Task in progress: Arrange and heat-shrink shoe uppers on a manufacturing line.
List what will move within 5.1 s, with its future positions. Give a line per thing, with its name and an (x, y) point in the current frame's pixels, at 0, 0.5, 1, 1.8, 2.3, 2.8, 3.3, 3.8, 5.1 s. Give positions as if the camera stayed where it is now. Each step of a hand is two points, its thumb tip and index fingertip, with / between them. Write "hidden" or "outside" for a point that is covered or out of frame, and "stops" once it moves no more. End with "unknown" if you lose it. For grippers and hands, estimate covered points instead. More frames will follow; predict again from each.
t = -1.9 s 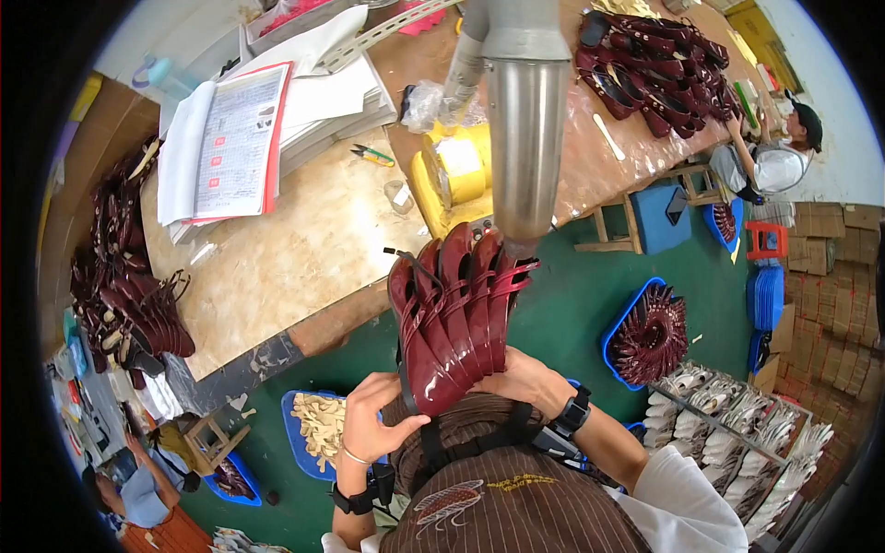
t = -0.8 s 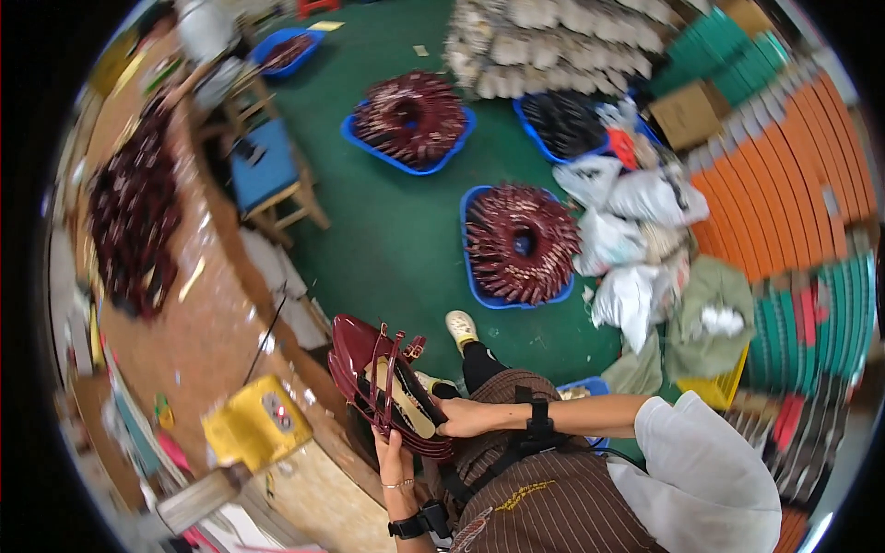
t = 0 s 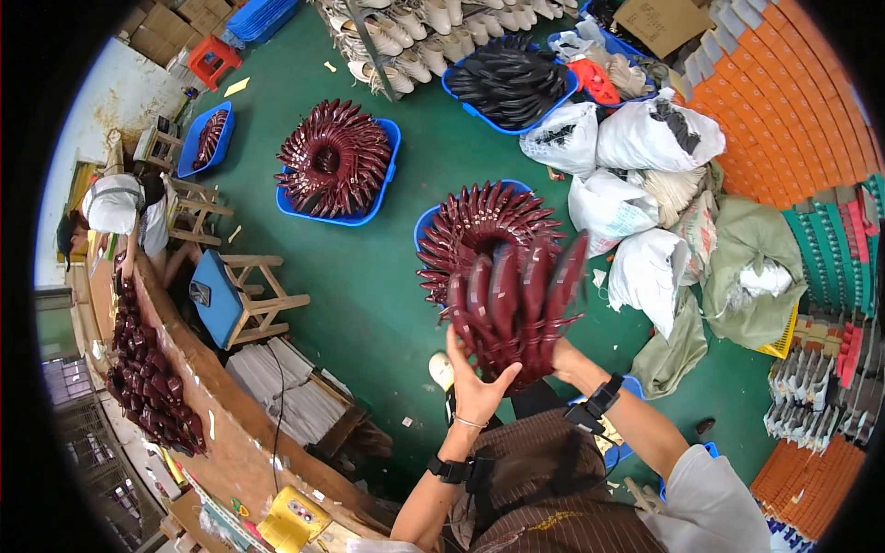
nested stack of burgundy shoes: (514, 307) (509, 209) (473, 217) (469, 214) (469, 214) hidden hidden hidden hidden
left hand: (521, 367)/(454, 326) (439, 271)/(411, 265) (434, 262)/(412, 270) (437, 279)/(406, 273) (468, 386)/(441, 380) (518, 453)/(520, 455) (571, 506)/(573, 499) (590, 469)/(589, 461) outside
right hand: (519, 338)/(510, 332) (523, 233)/(518, 230) (487, 254)/(485, 253) (498, 251)/(496, 253) (529, 344)/(524, 342) (491, 376)/(471, 363) unknown

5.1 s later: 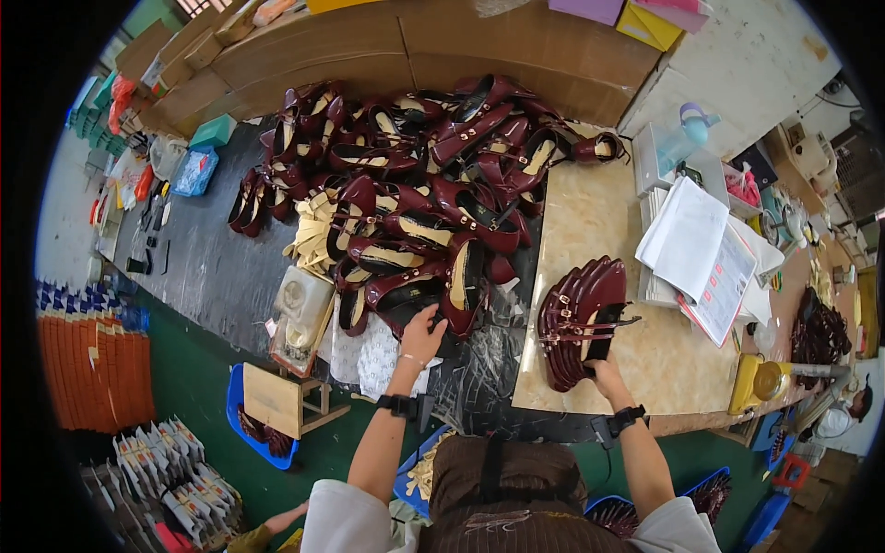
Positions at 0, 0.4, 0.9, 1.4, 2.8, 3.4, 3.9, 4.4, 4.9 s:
nested stack of burgundy strap shoes: (584, 321) (642, 334) (648, 328) stops
burgundy pointed shoe: (463, 282) (456, 281) (456, 373) (557, 335) (552, 334) (552, 334) hidden hidden hidden
burgundy pointed shoe: (419, 229) (419, 229) (419, 229) (423, 234) (562, 341) (572, 335) (583, 318) stops
burgundy pointed shoe: (404, 281) (404, 281) (404, 281) (404, 281) (419, 283) (497, 335) (481, 348) (489, 333) hidden
burgundy pointed shoe: (474, 212) (474, 212) (474, 212) (474, 212) (474, 212) (474, 212) (474, 212) (471, 233) (487, 326)
left hand: (446, 322)/(437, 305) (440, 296)/(431, 281) (469, 360)/(467, 363) (423, 233)/(426, 212) (428, 304)/(427, 278) (478, 354)/(476, 350) (470, 367)/(462, 365) (513, 349)/(463, 316) (441, 362)/(441, 354)
right hand: (585, 363)/(586, 349) (626, 374)/(628, 367) (596, 416)/(602, 413) (570, 377)/(570, 365) (562, 379)/(572, 366) (572, 380)/(575, 365) (556, 331)/(561, 332) (494, 270)/(497, 264) (485, 403)/(484, 394)

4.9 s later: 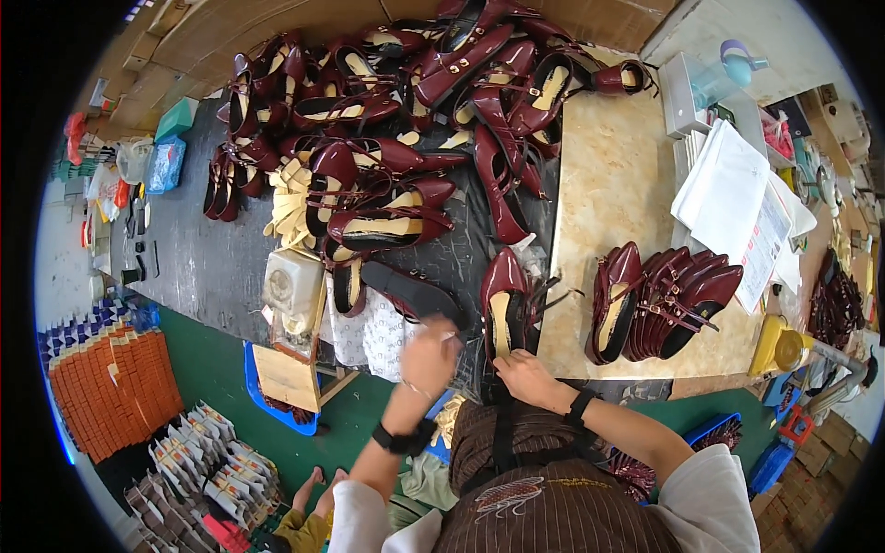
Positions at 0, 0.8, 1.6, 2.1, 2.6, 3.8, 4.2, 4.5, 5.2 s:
burgundy pointed shoe: (503, 304) (567, 300) (567, 300) (567, 300) (567, 300) hidden hidden hidden hidden
burgundy pointed shoe: (389, 227) (574, 266) (634, 281) hidden hidden hidden hidden hidden hidden
burgundy pointed shoe: (501, 187) (501, 187) (465, 202) (653, 278) (621, 306) stops
burgundy pointed shoe: (512, 145) (512, 145) (512, 145) (512, 145) (490, 152) (504, 313) (501, 309) (500, 302) hidden
burgundy pointed shoe: (542, 93) (542, 93) (542, 93) (542, 93) (542, 93) (542, 93) (541, 88) (531, 110) (488, 285)
left hand: (453, 343)/(452, 334) (545, 324)/(538, 305) (453, 213)/(456, 198) (556, 258)/(522, 223) (481, 154)/(468, 153) (495, 362)/(468, 338) (488, 356)/(479, 332) (500, 352)/(465, 322) (476, 326)/(467, 288)
right hand: (504, 377)/(502, 368) (585, 326)/(591, 317) (575, 314)/(577, 312) (646, 324)/(656, 306) (635, 342)/(636, 357) (527, 300)/(537, 290) (559, 123)/(551, 103) (543, 143)/(548, 130) (567, 158)/(567, 154)

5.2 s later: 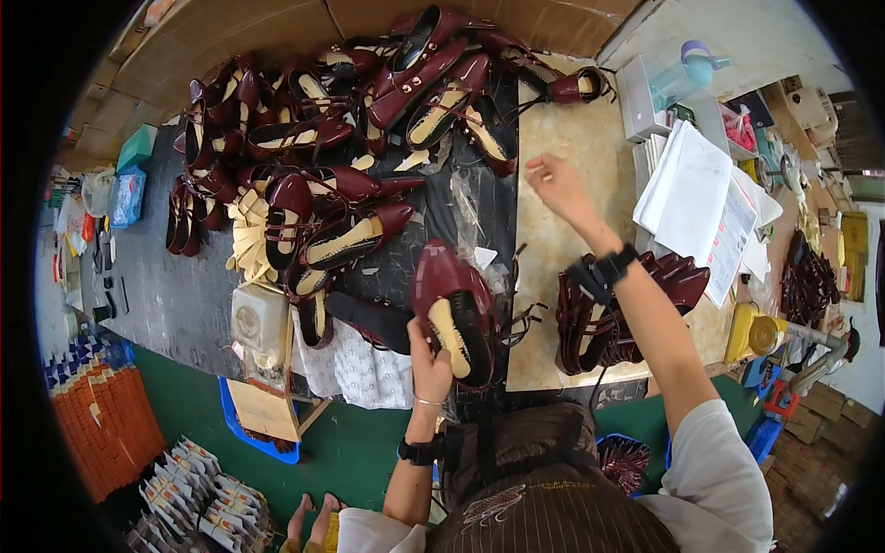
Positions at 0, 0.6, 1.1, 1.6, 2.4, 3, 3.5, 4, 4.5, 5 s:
burgundy pointed shoe: (454, 311) (469, 330) hidden hidden hidden hidden hidden hidden hidden hidden
burgundy pointed shoe: (487, 135) (490, 161) (475, 323) (469, 328) (460, 326) (464, 329) stops
burgundy pointed shoe: (447, 102) (447, 102) (447, 102) (447, 102) (666, 240) (607, 312) (604, 320) (605, 318) hidden hidden
burgundy pointed shoe: (416, 83) (416, 83) (416, 83) (416, 83) (416, 83) (416, 83) (437, 101) (568, 176) (638, 316) (609, 311)
left hand: (445, 351)/(433, 314) (458, 364)/(437, 325) (445, 359)/(446, 325) (481, 374)/(451, 335) (458, 376)/(437, 341) (428, 345)/(429, 330) (409, 166)/(416, 139) (533, 187)/(519, 193) (597, 377)/(605, 363) (591, 352)/(570, 311)
right hand: (525, 176)/(525, 171) (512, 184)/(503, 187) (502, 369)/(511, 355) (488, 170)/(485, 184) (644, 286)/(650, 276) (609, 352)/(614, 342) (607, 360)/(617, 346) (628, 364)/(629, 363) (626, 353)/(627, 344) (616, 347)/(628, 336)

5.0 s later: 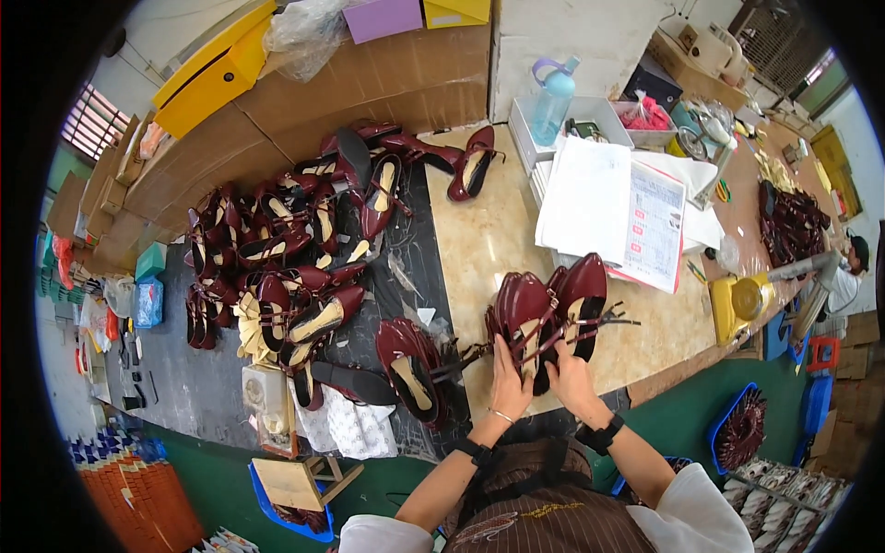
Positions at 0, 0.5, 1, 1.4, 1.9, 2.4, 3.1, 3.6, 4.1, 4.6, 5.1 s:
burgundy pointed shoe: (472, 163) (472, 163) (487, 151) (631, 320) (561, 329) (546, 340) stops
burgundy pointed shoe: (380, 195) (380, 195) (380, 195) (378, 192) (296, 350) (390, 466) (415, 366) hidden hidden hidden hidden
nested stack of burgundy shoes with loose straps: hidden hidden hidden hidden hidden hidden hidden (423, 375) (456, 476) (682, 472) (735, 429)
left hand: (531, 370)/(496, 337) (484, 383)/(464, 352) (363, 262)/(347, 248) (365, 218)/(360, 224) (266, 395)/(268, 374) (331, 420)/(349, 397) (408, 394)/(414, 385) (418, 420)/(411, 392) (460, 510)/(465, 482) (678, 466)/(690, 469) (736, 417)/(738, 430)
right hand: (555, 360)/(563, 346) (475, 200)/(484, 192) (506, 134)/(500, 135) (558, 381)/(558, 370) (534, 394)/(533, 385) (450, 460)/(453, 450) (445, 398)/(459, 375) (441, 431)/(452, 391) (517, 544)/(521, 490) (734, 492)/(732, 485) (749, 473)/(748, 468)

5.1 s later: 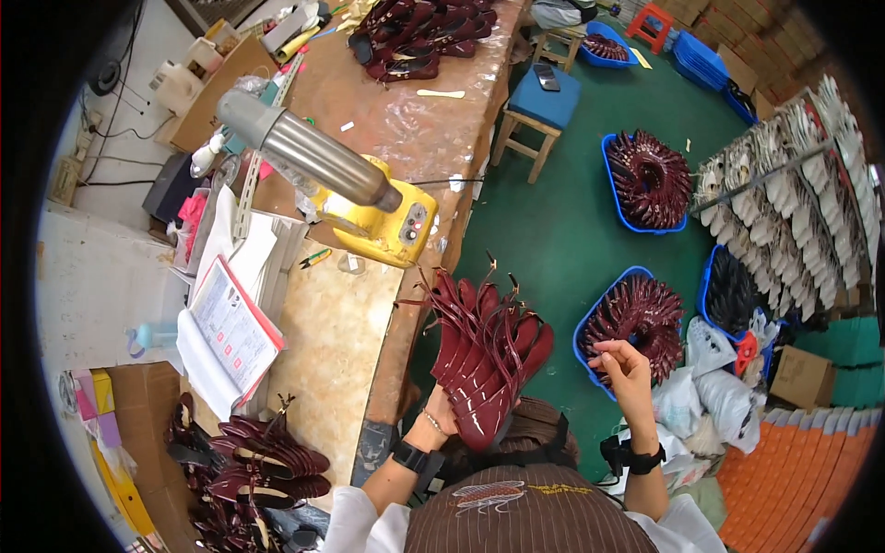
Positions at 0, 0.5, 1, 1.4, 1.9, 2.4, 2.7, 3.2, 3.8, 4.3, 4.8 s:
nested stack of burgundy shoes with loose straps: (487, 357) (500, 287) (499, 249) (488, 255) (466, 262) (454, 272) (439, 282) (426, 296) (439, 247) (429, 267) (431, 273)
left hand: (465, 350)/(501, 345) (468, 297)/(518, 292) (493, 253)/(526, 245) (484, 263)/(510, 247) (456, 272)/(473, 241) (451, 280)/(464, 249) (438, 295)/(453, 261) (424, 324)/(435, 290) (457, 266)/(462, 252) (442, 294)/(445, 276) (450, 300)/(452, 283)
right hand: (605, 357)/(597, 351) (609, 254)/(601, 252) (608, 177)/(602, 177) (593, 179)/(586, 176) (580, 183)/(571, 180) (581, 186)/(573, 183) (559, 191)/(553, 193) (470, 256)/(460, 254) (485, 214)/(478, 203) (469, 240)/(466, 222) (479, 244)/(476, 226)

